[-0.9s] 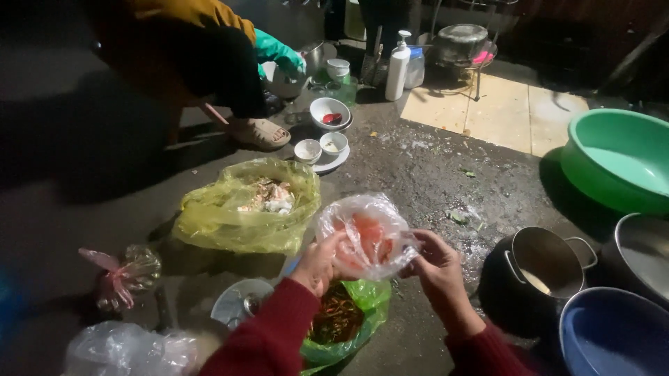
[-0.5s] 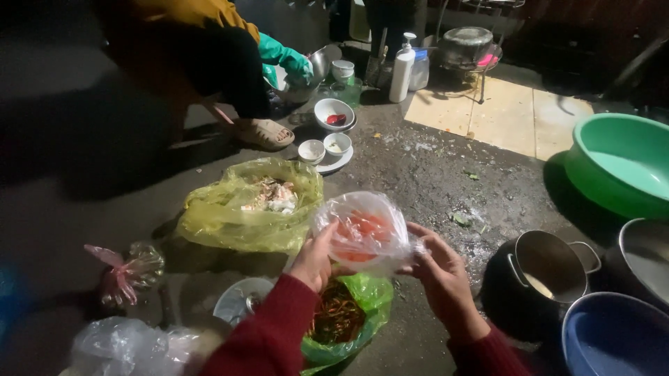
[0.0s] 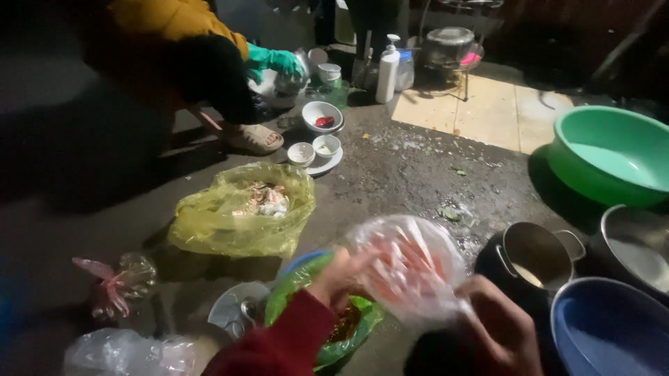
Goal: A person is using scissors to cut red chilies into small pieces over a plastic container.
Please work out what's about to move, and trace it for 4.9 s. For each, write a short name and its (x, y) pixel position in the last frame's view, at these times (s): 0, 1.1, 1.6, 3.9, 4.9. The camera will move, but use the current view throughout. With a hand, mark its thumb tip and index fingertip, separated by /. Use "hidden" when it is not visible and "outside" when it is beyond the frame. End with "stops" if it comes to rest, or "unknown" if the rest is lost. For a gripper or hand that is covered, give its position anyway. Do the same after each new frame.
plastic container of red food in a clear bag: (406, 267) (443, 335) (435, 336) (455, 336) (456, 337)
left hand: (385, 248)/(384, 257) (436, 372)/(449, 362) outside/(441, 375) outside outside
right hand: (460, 310)/(452, 303) outside/(477, 357) outside outside outside

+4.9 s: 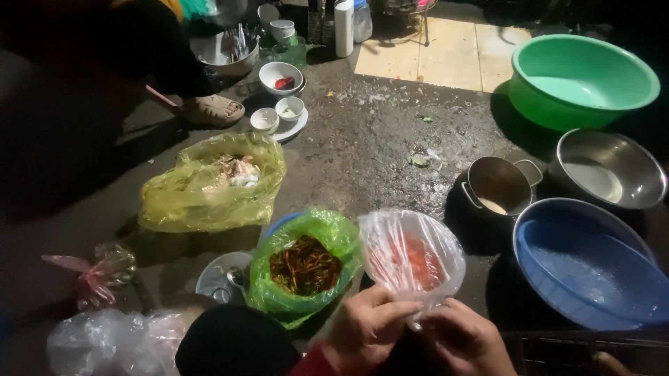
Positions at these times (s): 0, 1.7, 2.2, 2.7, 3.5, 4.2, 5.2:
left hand: (404, 324)/(419, 307) (388, 305)/(378, 313) unknown

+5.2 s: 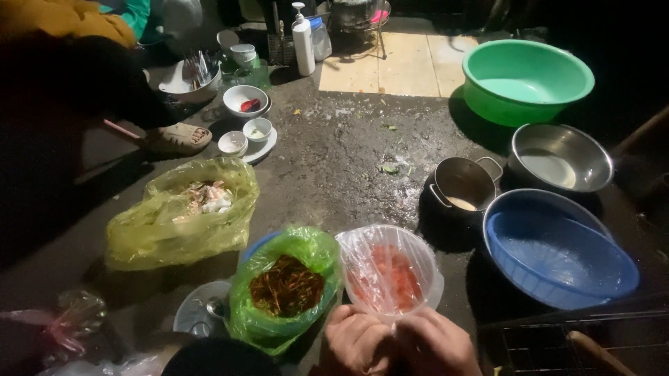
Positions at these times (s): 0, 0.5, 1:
right hand: (399, 333)/(398, 331) (394, 356)/(386, 333) (393, 352)/(387, 337)

